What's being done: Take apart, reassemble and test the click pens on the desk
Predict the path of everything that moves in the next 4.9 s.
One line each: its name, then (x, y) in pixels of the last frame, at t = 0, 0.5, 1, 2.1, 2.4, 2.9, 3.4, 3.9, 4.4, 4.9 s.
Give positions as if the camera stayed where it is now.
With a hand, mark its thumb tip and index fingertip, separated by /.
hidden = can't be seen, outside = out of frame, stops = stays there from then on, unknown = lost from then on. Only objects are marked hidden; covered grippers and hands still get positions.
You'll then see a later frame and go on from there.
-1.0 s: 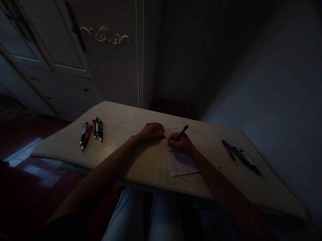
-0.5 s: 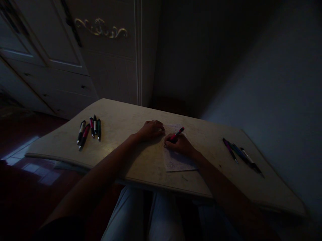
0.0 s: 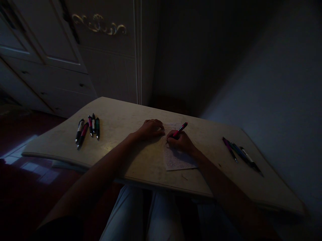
pink click pen with black grip: (178, 133) (175, 137) (174, 139) (174, 143) (177, 140) (183, 123) (181, 123) (179, 125) (179, 123) (212, 139)
right hand: (168, 141)/(167, 142) (166, 147)/(165, 146) (167, 150)/(166, 151) (167, 153)/(166, 153) (169, 148)/(168, 147) (176, 127)/(179, 119) (174, 130)/(191, 114) (173, 130)/(185, 115) (177, 127)/(190, 113) (212, 145)/(211, 140)

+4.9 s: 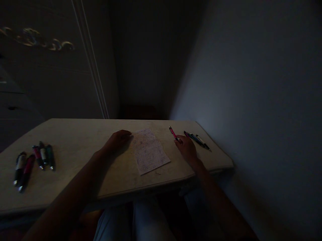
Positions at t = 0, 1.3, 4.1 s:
pink click pen with black grip: (175, 135) (182, 147) (182, 147)
left hand: (132, 137)/(132, 136) (83, 203)/(88, 189) unknown
right hand: (176, 141)/(175, 137) (182, 165)/(179, 162) unknown

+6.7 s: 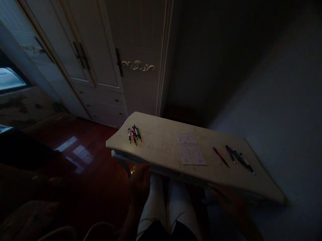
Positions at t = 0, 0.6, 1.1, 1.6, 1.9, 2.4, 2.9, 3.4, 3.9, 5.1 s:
pink click pen with black grip: (134, 136) (134, 136) (130, 137) (193, 172) (200, 189) (207, 195) (219, 194) (221, 181) (204, 143) (191, 136)
left hand: (146, 169)/(147, 164) (134, 142)/(131, 139) (129, 147)/(123, 148) (176, 176)/(173, 173) (188, 196)/(186, 191) (190, 199)/(189, 193) (179, 183)/(180, 180) (180, 147)/(178, 147) (180, 127)/(180, 127) (180, 128)/(180, 128)
right hand: (214, 192)/(210, 187) (196, 185)/(193, 183) (192, 206)/(186, 196) (211, 184)/(195, 168) (213, 182)/(197, 184) (220, 188)/(199, 180) (230, 186)/(214, 175) (231, 163)/(216, 164) (210, 142)/(204, 140) (188, 131)/(187, 135)

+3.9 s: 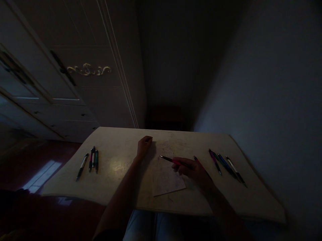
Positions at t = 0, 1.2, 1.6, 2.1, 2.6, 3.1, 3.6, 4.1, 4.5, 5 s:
pink click pen with black grip: (177, 162) (161, 148) (157, 150) (156, 150) (156, 150) (157, 150) (164, 146) (168, 144) stops
left hand: (151, 140)/(152, 140) (151, 142)/(152, 140) (152, 147)/(153, 143) stops
right hand: (179, 167)/(174, 160) (158, 147)/(159, 150) (154, 149)/(155, 151) (153, 150)/(154, 152) (153, 150)/(154, 152) (154, 149)/(155, 152) (160, 145)/(163, 151) (165, 143)/(170, 151) stops

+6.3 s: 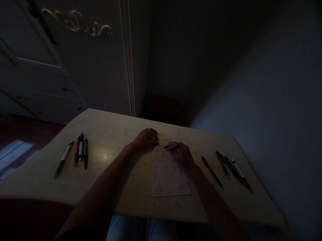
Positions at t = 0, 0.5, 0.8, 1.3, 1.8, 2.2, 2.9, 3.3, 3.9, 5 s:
pink click pen with black grip: (173, 146) (172, 148) (173, 147) (174, 147) (174, 146) (175, 146) (180, 143) (204, 160) outside outside
scribbled sheet of paper: (170, 169) (169, 169) (168, 169) (168, 169) (167, 168) (165, 169) (162, 169) stops
left hand: (159, 144)/(158, 141) (159, 144)/(159, 140) (159, 144)/(159, 140) (159, 143)/(158, 140) (159, 143)/(158, 139) (158, 142)/(158, 139) (158, 141)/(158, 139) (158, 139)/(158, 138) (117, 166)/(117, 163) unknown
right hand: (169, 148)/(167, 148) (168, 147)/(165, 149) (168, 148)/(165, 147) (169, 147)/(167, 148) (170, 146)/(168, 146) (172, 146)/(169, 146) (176, 143)/(177, 149) (200, 154)/(192, 155) (220, 236)/(218, 189) outside/(210, 226)

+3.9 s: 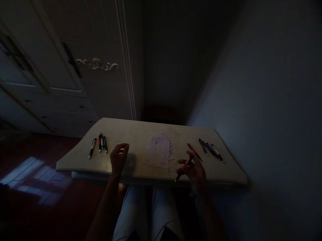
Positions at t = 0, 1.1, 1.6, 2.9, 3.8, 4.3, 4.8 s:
pink click pen with black grip: (185, 167) (192, 189) (192, 152) (186, 159) stops
white and black click pen: (93, 148) hidden (151, 162) (147, 191) (138, 205) (145, 200) (147, 204)
right hand: (184, 166)/(188, 151) (187, 187)/(187, 175) (193, 157)/(190, 148) (156, 204)/(153, 195) (155, 202)/(152, 208) (154, 203)/(156, 196) (158, 194)/(161, 213)

